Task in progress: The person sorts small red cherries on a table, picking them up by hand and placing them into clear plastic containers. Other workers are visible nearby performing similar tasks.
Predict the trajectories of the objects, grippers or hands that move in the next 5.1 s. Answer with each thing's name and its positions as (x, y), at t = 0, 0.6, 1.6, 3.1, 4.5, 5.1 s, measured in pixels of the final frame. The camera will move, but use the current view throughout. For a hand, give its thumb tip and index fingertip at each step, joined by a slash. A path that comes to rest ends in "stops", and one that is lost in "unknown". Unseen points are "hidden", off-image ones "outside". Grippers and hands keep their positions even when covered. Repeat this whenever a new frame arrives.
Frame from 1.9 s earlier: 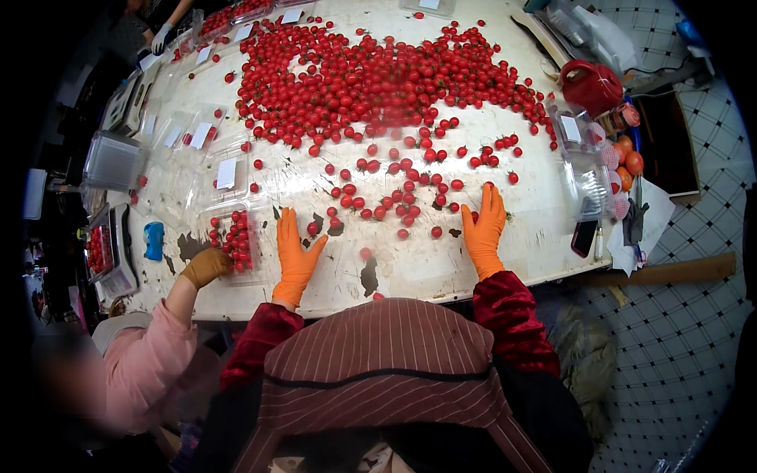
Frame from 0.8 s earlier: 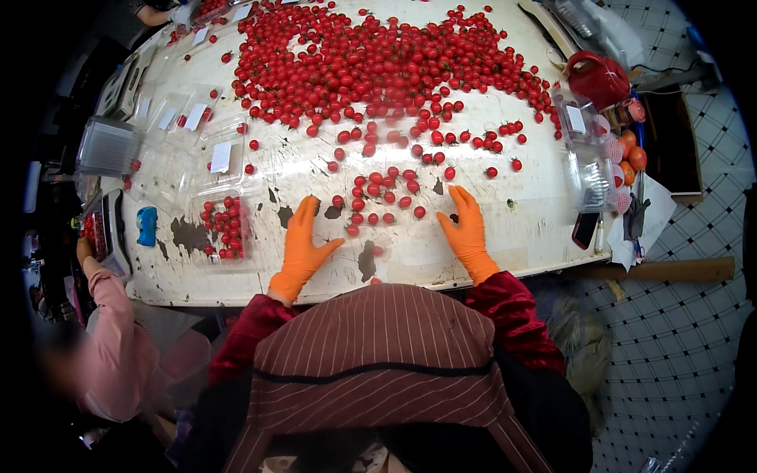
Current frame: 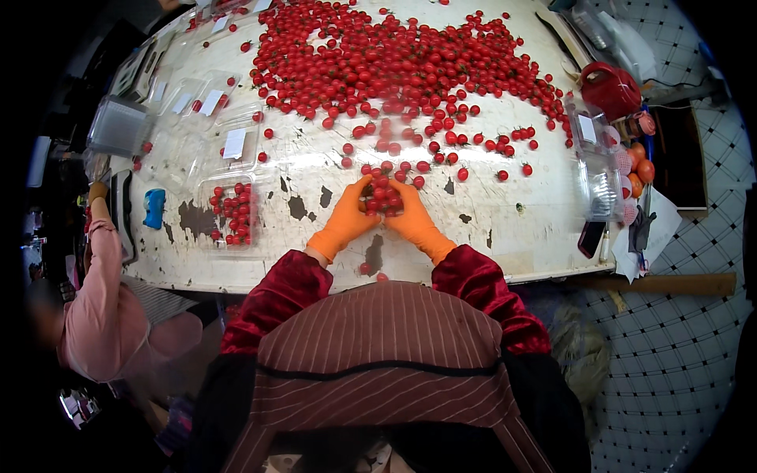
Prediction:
handful of red cherry tomatoes: (381, 196) (351, 185) (232, 216) hidden hidden hidden
handful of red cherry tomatoes: hidden hidden hidden (411, 162) (411, 162) (384, 156)
left hand: (382, 220)/(372, 177) (333, 169)/(356, 155) (207, 212)/(216, 188) (235, 222)/(231, 213) (367, 184)/(357, 137) (380, 175)/(381, 136)
right hand: (383, 217)/(389, 178) (366, 193)/(359, 156) (403, 190)/(401, 172) (452, 229)/(448, 209) (459, 185)/(475, 161) (388, 178)/(392, 139)

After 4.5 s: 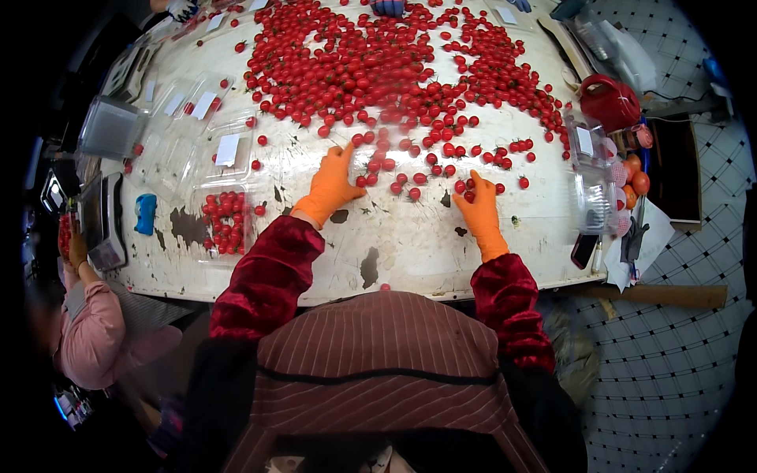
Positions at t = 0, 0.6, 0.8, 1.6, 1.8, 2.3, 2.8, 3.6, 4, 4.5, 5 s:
handful of red cherry tomatoes: (410, 180) (381, 168) (378, 159) (354, 168) (342, 174) (286, 208) (207, 254) (235, 267) (202, 248) hidden hidden
left hand: (363, 194)/(353, 145) (376, 187)/(378, 146) (358, 158)/(362, 133) (334, 154)/(361, 131) (324, 161)/(350, 137) (269, 197)/(284, 166) (196, 241)/(203, 201) (221, 250)/(231, 221) (187, 240)/(193, 220) (164, 249)/(173, 231) (177, 239)/(186, 227)
right hand: (455, 196)/(471, 172) (384, 189)/(388, 149) (382, 176)/(382, 135) (379, 170)/(387, 148) (367, 173)/(376, 151) (352, 164)/(348, 155) (270, 273)/(269, 267) (272, 287)/(266, 276) (319, 243)/(315, 240) (400, 158)/(403, 141) (412, 108)/(436, 85)

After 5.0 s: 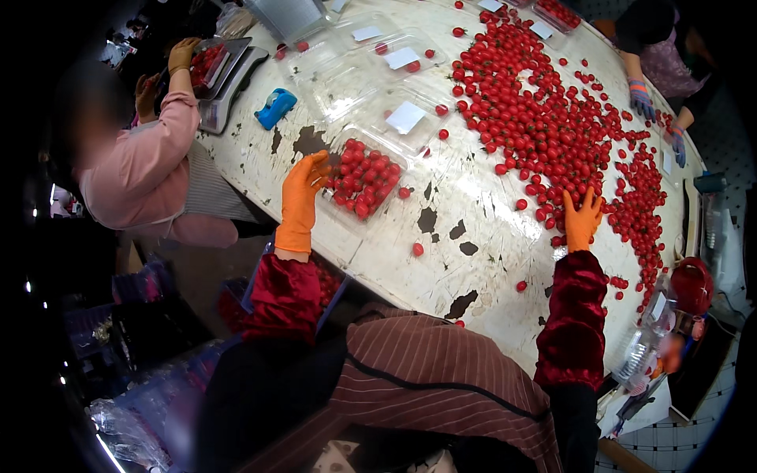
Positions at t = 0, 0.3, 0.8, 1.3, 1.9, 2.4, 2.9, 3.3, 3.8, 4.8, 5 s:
handful of red cherry tomatoes: hidden hidden (550, 203) (513, 262) (550, 246) (520, 286) (493, 314) stops
red cherry tomato: hidden hidden hidden hidden hidden hidden (518, 184) (535, 241) (526, 265) (506, 265) (506, 265)
left hand: (308, 157)/(322, 153) (436, 161)/(440, 153) (526, 199)/(535, 169) (480, 279)/(502, 248) (514, 259)/(543, 213) (496, 263)/(516, 242) (519, 192)/(524, 184) (529, 247)/(539, 231) (525, 276)/(535, 260) (508, 275)/(517, 259) (506, 273)/(513, 257)
right hand: (567, 195)/(593, 189) (542, 203)/(571, 189) (534, 201)/(558, 183) (487, 287)/(510, 257) (527, 238)/(552, 215) (488, 293)/(515, 267) (518, 298)/(543, 284) (533, 271)/(552, 257) (540, 263)/(531, 258) (516, 267)/(512, 257) (518, 267)/(512, 256)

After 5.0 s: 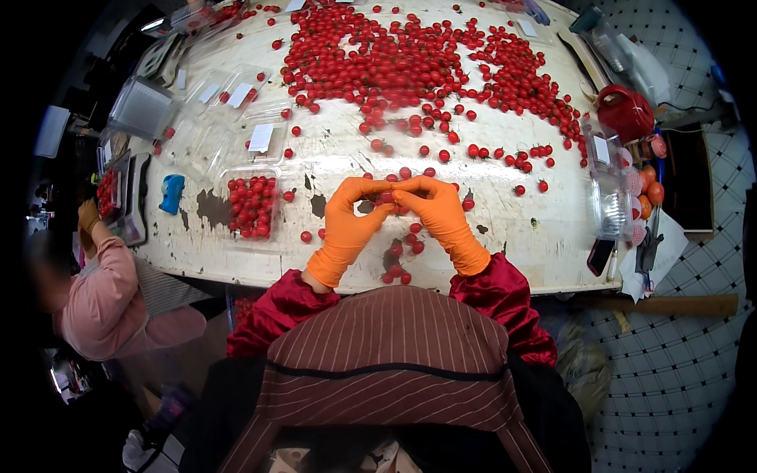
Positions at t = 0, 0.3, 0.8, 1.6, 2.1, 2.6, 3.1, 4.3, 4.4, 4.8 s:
handful of red cherry tomatoes: (402, 251) (402, 251) (402, 251) (417, 240) (411, 233) (415, 232) (415, 232) (404, 180) (398, 182) (382, 188)
red cherry tomato: (387, 197) (326, 229) hidden hidden hidden hidden hidden hidden hidden hidden
left hand: (391, 204)/(386, 187) (328, 236)/(328, 220) (266, 318)/(260, 311) (412, 277)/(404, 223) (408, 250)/(405, 218) (338, 259)/(342, 251) (310, 284)/(302, 256) (368, 178)/(394, 162) (365, 176)/(391, 160) (354, 169)/(382, 153)
right hand: (397, 191)/(391, 187) (439, 168)/(428, 168) (473, 198)/(472, 191) (424, 258)/(419, 215) (421, 252)/(421, 211) (422, 253)/(426, 209) (419, 262)/(420, 214) (380, 217)/(369, 184) (375, 226)/(360, 197) (428, 209)/(425, 185)

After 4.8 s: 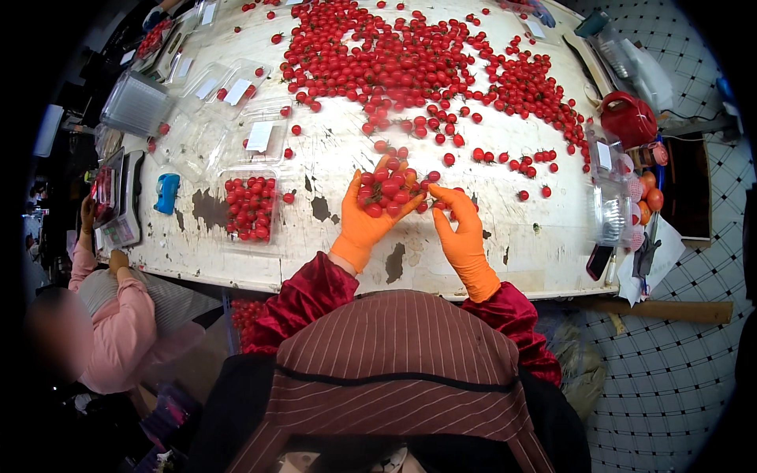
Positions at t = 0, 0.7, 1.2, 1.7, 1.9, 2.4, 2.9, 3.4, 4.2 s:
handful of red cherry tomatoes: (387, 192) (395, 207) (385, 199) (382, 196) (384, 197) (242, 198) hidden hidden hidden
left hand: (358, 171)/(387, 155) (371, 178)/(408, 179) (362, 175)/(398, 161) (355, 172)/(391, 156) (355, 172)/(390, 154) (218, 190)/(238, 170) (211, 249)/(221, 243) (260, 290)/(260, 282) (233, 204)/(229, 190)
right hand: (434, 215)/(432, 190) (414, 186)/(413, 182) (401, 223)/(401, 201) (416, 208)/(423, 202) (423, 202)/(427, 199) (428, 203)/(427, 199) (426, 206)/(425, 203) (470, 188)/(484, 157) (484, 203)/(504, 180)

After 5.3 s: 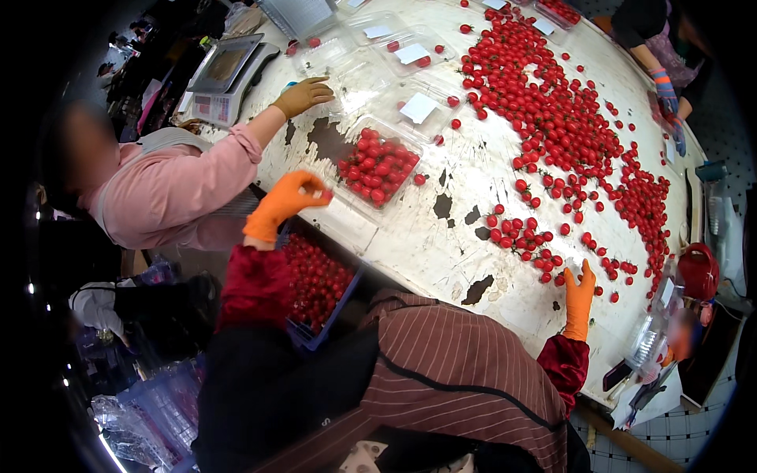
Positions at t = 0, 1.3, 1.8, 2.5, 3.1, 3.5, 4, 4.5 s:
handful of red cherry tomatoes: (520, 236) (538, 226) (548, 209) (539, 227) (527, 222) (382, 157) hidden hidden
red cherry tomato: hidden hidden hidden (503, 322) (503, 322) (503, 322) (503, 322) (469, 304)
left hand: (326, 204)/(321, 195) (515, 226)/(529, 203) (507, 179)/(528, 183) (506, 187)/(538, 189) (496, 185)/(531, 187) (351, 137)/(378, 123) (392, 199)/(396, 187) (445, 298)/(456, 288)
right hand: (566, 271)/(585, 261) (521, 241)/(533, 212) (497, 230)/(514, 193) (536, 236)/(548, 225) (532, 234)/(553, 220) (546, 239)/(552, 228) (499, 289)/(506, 272) (469, 312)/(474, 301)

